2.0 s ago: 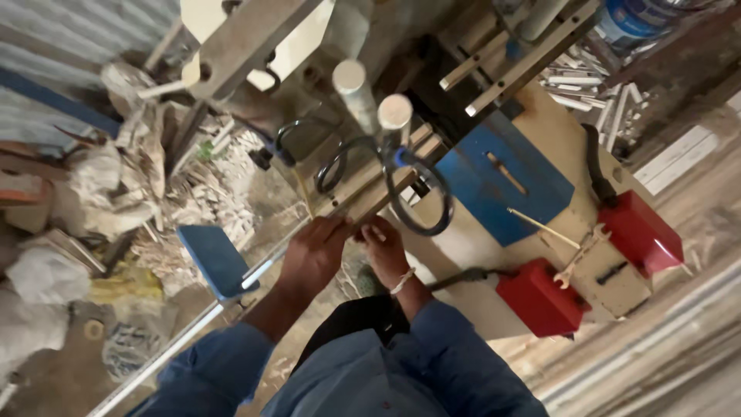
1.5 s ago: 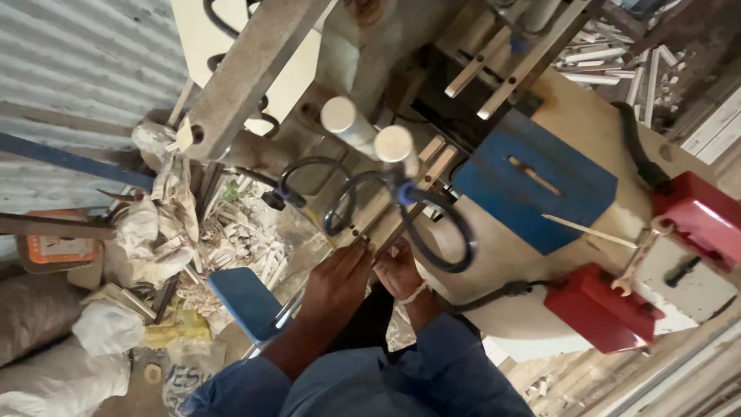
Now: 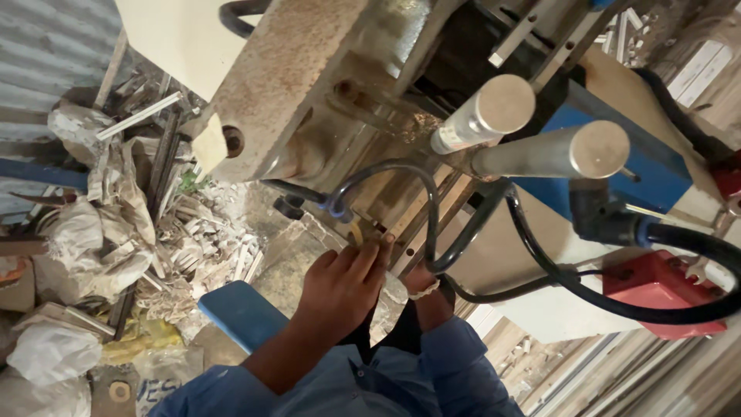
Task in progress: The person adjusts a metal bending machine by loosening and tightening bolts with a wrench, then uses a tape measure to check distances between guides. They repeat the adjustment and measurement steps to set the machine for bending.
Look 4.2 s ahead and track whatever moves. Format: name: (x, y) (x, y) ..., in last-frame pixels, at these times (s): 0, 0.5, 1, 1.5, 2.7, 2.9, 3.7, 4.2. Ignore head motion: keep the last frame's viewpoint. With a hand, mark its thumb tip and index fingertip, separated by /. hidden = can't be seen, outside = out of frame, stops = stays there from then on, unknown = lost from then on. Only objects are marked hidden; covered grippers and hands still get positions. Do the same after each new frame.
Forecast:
flat dull grey spanner: (394, 286) (406, 283) (406, 285) (406, 285) hidden hidden (399, 247) (708, 256)
left hand: (379, 271)/(387, 235) (372, 259)/(366, 234) (340, 280)/(348, 269) (382, 268)/(371, 261) (401, 268)/(406, 254) (401, 267)/(408, 253) (391, 263)/(389, 257) (450, 327)/(450, 301)
right hand: (425, 217)/(393, 204) (444, 270)/(440, 269) unknown

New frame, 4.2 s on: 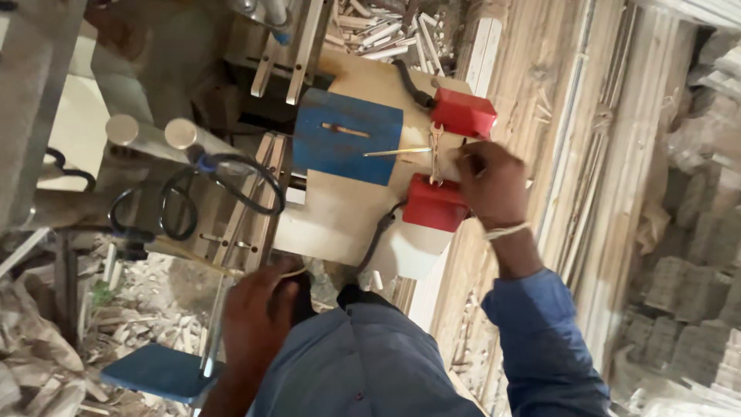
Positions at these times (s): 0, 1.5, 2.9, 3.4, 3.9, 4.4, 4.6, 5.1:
small shiny open-ended wrench: (435, 155) (347, 272) (298, 245) (297, 245) (295, 245) (295, 248) (295, 242) (297, 241)
left hand: (297, 289)/(290, 271) (249, 257)/(250, 245) (251, 267)/(244, 258) (253, 266)/(245, 257) (257, 269)/(254, 264) (254, 265)/(246, 261) (252, 265)/(246, 259) (239, 268)/(243, 253)
right hand: (454, 155)/(463, 156) (360, 276)/(358, 275) (312, 244)/(307, 243) (304, 244)/(300, 251) (308, 241)/(313, 249) (306, 241)/(309, 253) (304, 235)/(307, 244) (307, 235)/(308, 240)

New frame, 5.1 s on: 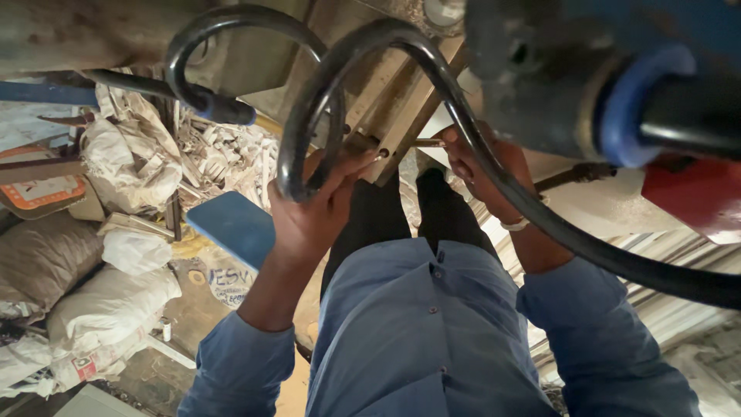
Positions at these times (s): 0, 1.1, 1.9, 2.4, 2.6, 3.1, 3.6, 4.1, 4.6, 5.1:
small shiny open-ended wrench: (433, 142) (435, 143) (435, 141) (435, 144) (432, 145) (434, 155) (460, 195) (454, 180) (458, 183) (453, 187)
small silver hex key: (375, 159) (378, 163) (376, 160) (373, 156) (364, 161) (355, 188) (391, 202) (361, 199) (366, 198) (378, 197)
left hand: (353, 166)/(366, 152) (377, 176)/(370, 158) (364, 167)/(366, 152) (358, 145)/(347, 144) (352, 158)/(345, 152) (376, 177)/(371, 168) (423, 216)/(418, 214) (381, 191)/(377, 181) (387, 189)/(386, 179) (410, 211)/(406, 204)
right hand: (451, 137)/(446, 141) (450, 137)/(447, 141) (451, 136)/(451, 150) (450, 135)/(446, 143) (452, 139)/(447, 148) (459, 161)/(447, 161) (448, 212)/(433, 206) (444, 188)/(430, 193) (448, 190)/(433, 184) (438, 201)/(424, 189)

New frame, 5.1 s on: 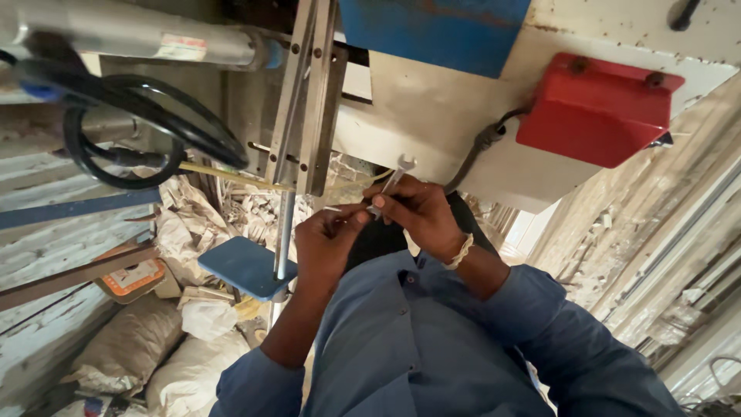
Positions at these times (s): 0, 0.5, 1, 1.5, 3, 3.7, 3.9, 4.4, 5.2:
small shiny open-ended wrench: (390, 185) (374, 168) (361, 165) (353, 174) hidden hidden hidden hidden hidden
small silver hex key: (333, 210) (299, 201) (309, 196) (317, 200) (300, 195) (313, 181) (314, 182) (309, 179) (302, 178)
left hand: (363, 216)/(362, 211) (306, 193)/(303, 179) (306, 193)/(304, 171) (305, 198)/(305, 173) (300, 196)/(288, 173) (317, 198)/(307, 173) (321, 196)/(310, 172) (302, 204)/(301, 174) (280, 192)/(289, 175)
right hand: (378, 200)/(368, 193) (382, 179)/(379, 175) (359, 156)/(353, 160) (352, 175)/(348, 182) (334, 207)/(327, 198) (335, 210)/(334, 190) (335, 215)/(335, 191) (329, 209)/(323, 192) (386, 166)/(377, 151)

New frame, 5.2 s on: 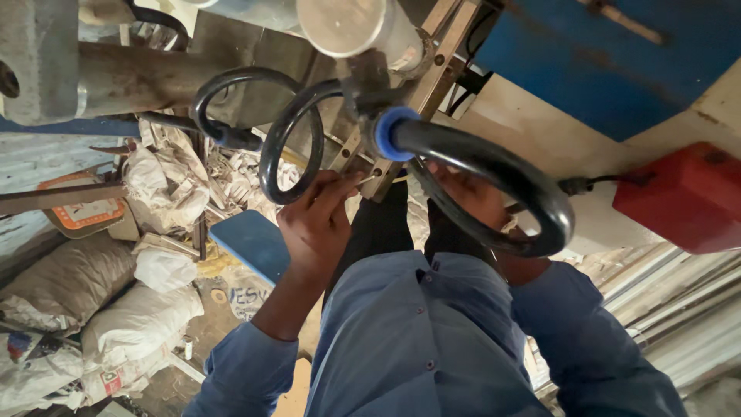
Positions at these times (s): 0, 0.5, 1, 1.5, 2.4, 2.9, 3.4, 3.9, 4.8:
small shiny open-ended wrench: hidden hidden hidden hidden hidden (399, 188) (414, 171) stops
small silver hex key: (367, 180) (366, 179) (367, 180) (367, 179) (369, 182) (370, 183) (370, 173) (372, 173) (353, 161)
left hand: (338, 188)/(357, 175) (336, 188)/(355, 175) (338, 188)/(356, 177) (337, 187)/(353, 177) (360, 205)/(369, 184) (374, 209)/(365, 179) (367, 208)/(360, 175) (358, 194)/(362, 178) (331, 173)/(356, 151)
right hand: (445, 182)/(439, 164) (420, 160)/(417, 137) (409, 127)/(408, 106) (395, 129)/(393, 104) (421, 195)/(430, 167) (414, 197)/(407, 192) (427, 170)/(425, 164) (397, 119)/(392, 107) (428, 200)/(428, 185)

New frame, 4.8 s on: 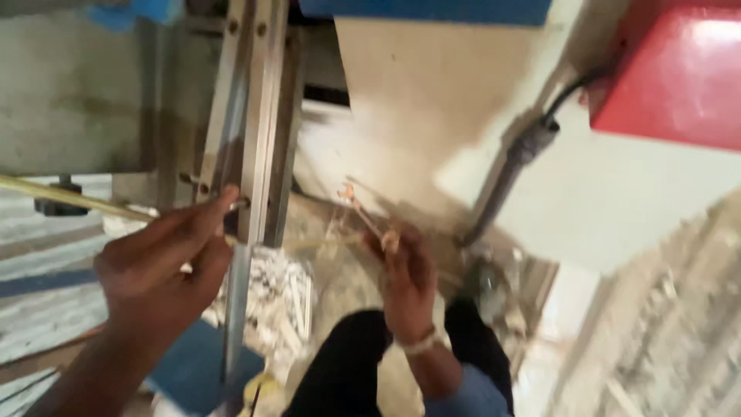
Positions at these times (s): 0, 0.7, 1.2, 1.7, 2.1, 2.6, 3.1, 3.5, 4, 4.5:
small shiny open-ended wrench: (368, 218) (332, 190) (324, 196) (315, 150) (298, 81) (382, 159) (304, 168) (303, 170) (302, 178) (345, 194)
small silver hex key: (236, 205) (220, 163) (212, 152) (219, 161) (223, 151) (226, 157) (229, 179) (225, 167) (226, 162) hidden
left hand: (216, 229)/(226, 187) (212, 187)/(227, 151) (194, 182)/(213, 143) (196, 189)/(215, 154) (203, 178)/(218, 143) (212, 183)/(224, 152) (217, 198)/(229, 175) (200, 184)/(228, 170) (195, 189)/(225, 158) (245, 228)/(265, 198)
right hand: (395, 247)/(392, 230) (358, 216)/(349, 204) (358, 212)/(341, 189) (354, 146)/(337, 116) (305, 97)/(306, 42) (358, 150)/(376, 111) (271, 165)/(277, 153) (269, 167)/(265, 162) (281, 171)/(275, 155) (322, 194)/(316, 192)

